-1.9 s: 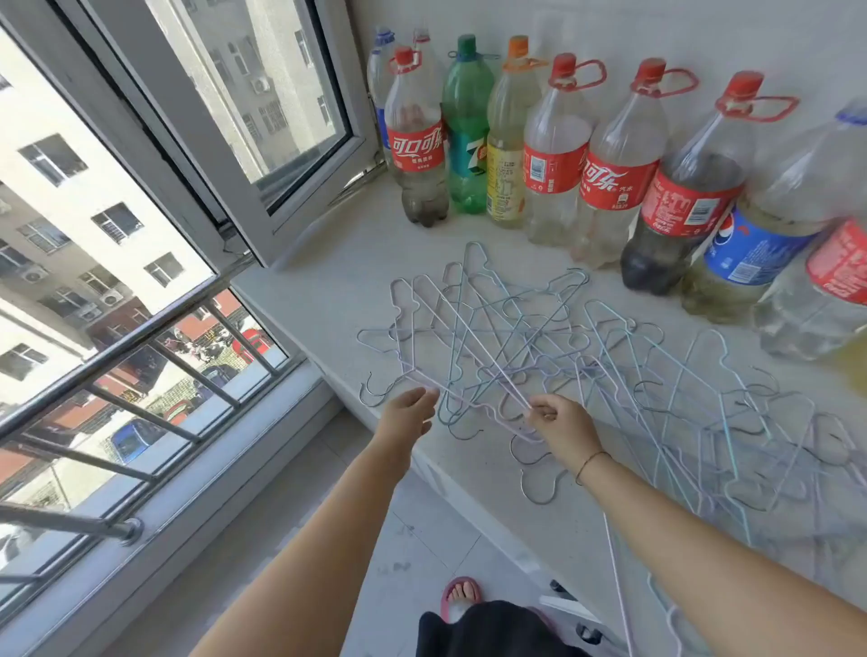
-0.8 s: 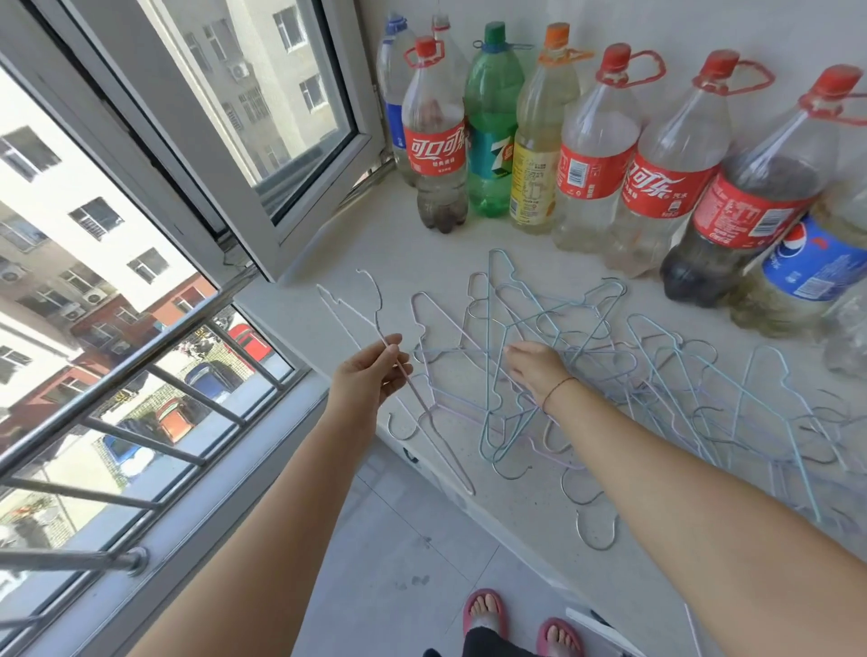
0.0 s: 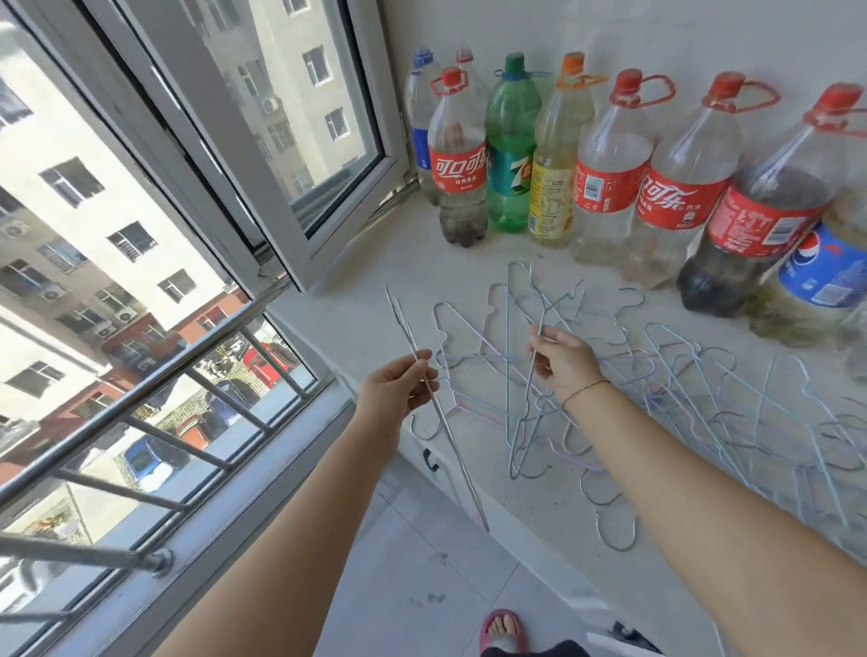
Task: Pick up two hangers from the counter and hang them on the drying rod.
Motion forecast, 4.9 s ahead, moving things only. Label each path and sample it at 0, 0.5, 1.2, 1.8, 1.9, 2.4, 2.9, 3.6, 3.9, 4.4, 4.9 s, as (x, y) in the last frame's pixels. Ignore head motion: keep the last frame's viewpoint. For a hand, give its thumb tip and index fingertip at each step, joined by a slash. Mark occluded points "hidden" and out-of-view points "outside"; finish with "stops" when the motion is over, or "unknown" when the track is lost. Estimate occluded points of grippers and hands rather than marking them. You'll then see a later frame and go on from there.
white wire hanger: (433, 400) (379, 591) hidden hidden hidden hidden hidden hidden hidden hidden hidden
light teal wire hanger: (542, 373) (507, 457) hidden hidden hidden hidden hidden hidden hidden hidden hidden
left hand: (423, 365)/(433, 355) (327, 521)/(337, 494) unknown
right hand: (531, 337)/(529, 330) (476, 421)/(459, 404) unknown

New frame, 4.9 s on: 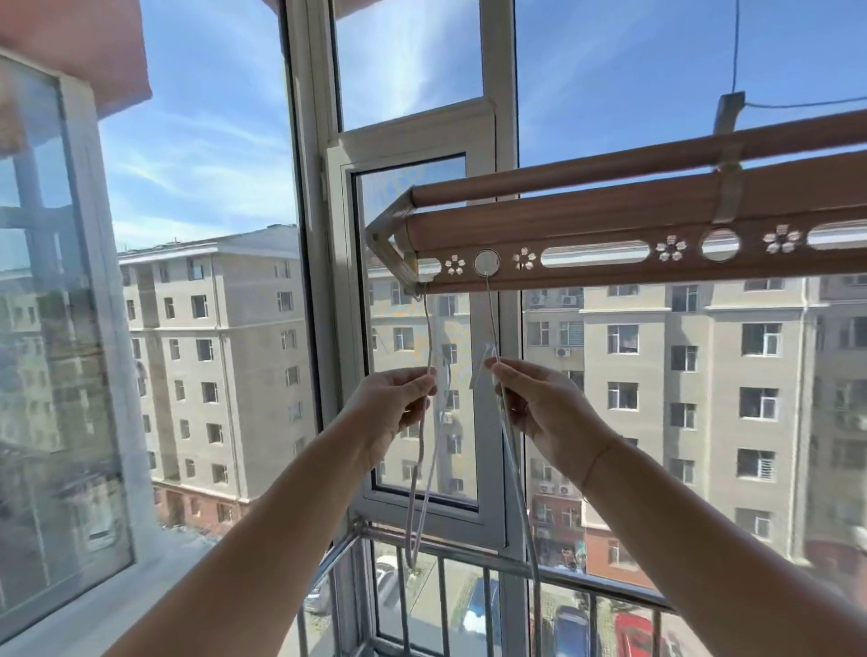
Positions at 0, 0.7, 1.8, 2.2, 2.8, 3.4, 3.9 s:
white wire hanger: (424, 440) (397, 422) hidden hidden hidden hidden hidden
light teal wire hanger: (512, 454) (500, 436) hidden hidden hidden hidden hidden
left hand: (430, 379)/(436, 376) (459, 566)/(463, 554) unknown
right hand: (491, 368)/(480, 362) (599, 539)/(606, 518) unknown

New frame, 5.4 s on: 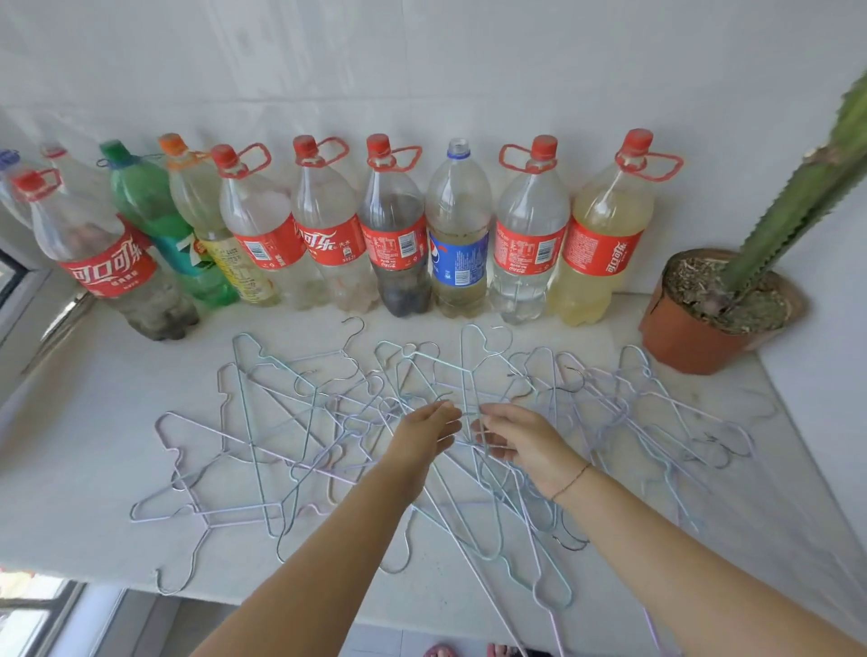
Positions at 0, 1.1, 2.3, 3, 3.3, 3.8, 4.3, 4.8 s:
light teal wire hanger: (454, 390) (377, 454) outside hidden hidden hidden hidden hidden
pale lavender wire hanger: hidden (526, 446) outside hidden hidden hidden hidden hidden
left hand: (454, 407)/(462, 406) (383, 409)/(396, 392) outside unknown
right hand: (483, 418)/(475, 409) (506, 412)/(498, 404) outside unknown

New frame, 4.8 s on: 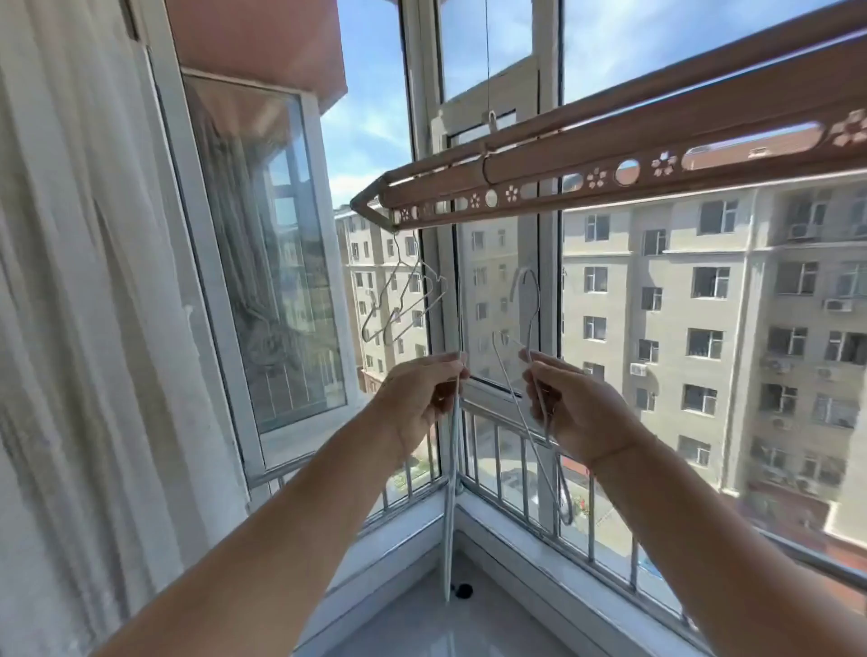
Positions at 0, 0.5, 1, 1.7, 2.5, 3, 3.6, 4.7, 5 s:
light teal wire hanger: (454, 427) (460, 343) (453, 304) (448, 313) (448, 295) hidden hidden hidden hidden
pale lavender wire hanger: (536, 406) (514, 328) (507, 294) (508, 310) (493, 308) hidden hidden hidden hidden
left hand: (458, 369)/(466, 361) (460, 289)/(469, 285) (453, 254)/(462, 249) (441, 274)/(453, 278) (534, 423)/(544, 429) outside unknown
right hand: (527, 370)/(515, 355) (502, 294)/(496, 280) (496, 259)/(490, 248) (496, 270)/(491, 273) (623, 428)/(627, 418) outside unknown

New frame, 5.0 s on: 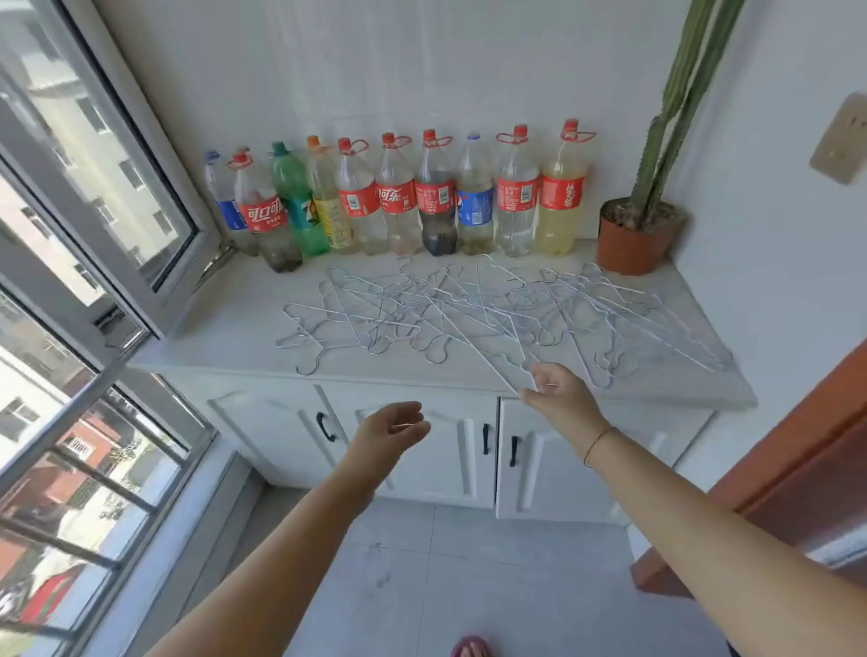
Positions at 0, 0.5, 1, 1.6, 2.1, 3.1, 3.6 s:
pale pink wire hanger: (488, 345) (488, 345) (488, 345) (492, 352) (496, 341) (338, 494) outside
pale lavender wire hanger: hidden hidden (518, 315) (522, 288) (544, 260) (372, 380) outside
left hand: (427, 424)/(423, 404) (468, 335)/(467, 328) (497, 319)/(495, 317) (511, 318)/(506, 321) (512, 300)/(512, 301) (298, 464)/(290, 451) unknown
right hand: (518, 392)/(526, 370) (526, 313)/(532, 301) (546, 308)/(536, 309) (540, 280)/(537, 279) (542, 251)/(541, 249) (350, 372)/(336, 367) outside

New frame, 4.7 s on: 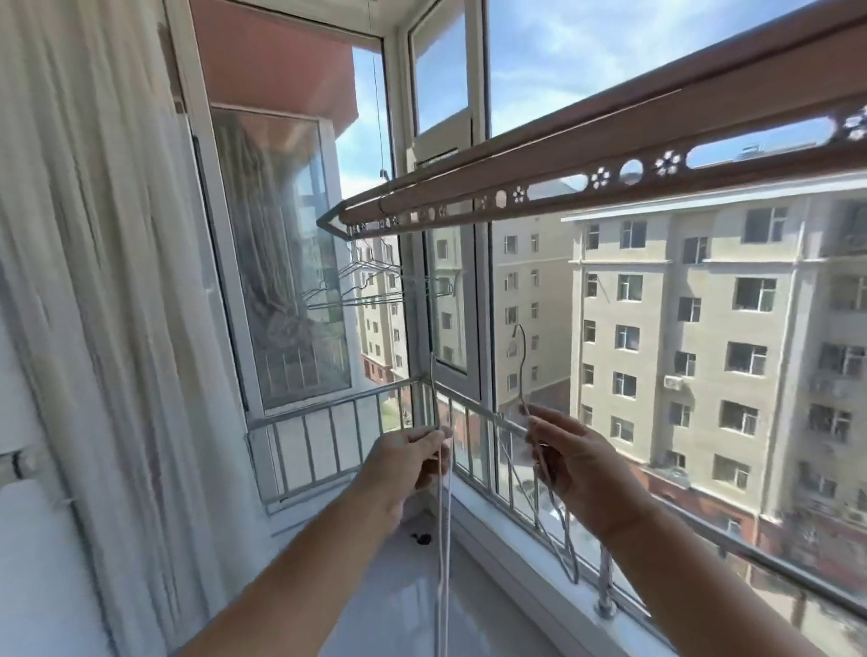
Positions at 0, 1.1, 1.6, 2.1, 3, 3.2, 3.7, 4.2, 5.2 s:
pale pink wire hanger: (443, 528) (380, 320) (396, 305) (392, 309) hidden hidden hidden hidden hidden
pale lavender wire hanger: (545, 481) (419, 295) (429, 289) (433, 291) hidden hidden hidden hidden hidden
left hand: (437, 438)/(455, 437) (387, 270)/(396, 272) (404, 259)/(411, 262) (399, 282)/(402, 287) (535, 489)/(571, 481) (639, 629)/(705, 617) unknown
right hand: (523, 427)/(513, 409) (415, 269)/(416, 259) (427, 267)/(429, 260) (434, 283)/(439, 282) (605, 502)/(690, 502) outside unknown

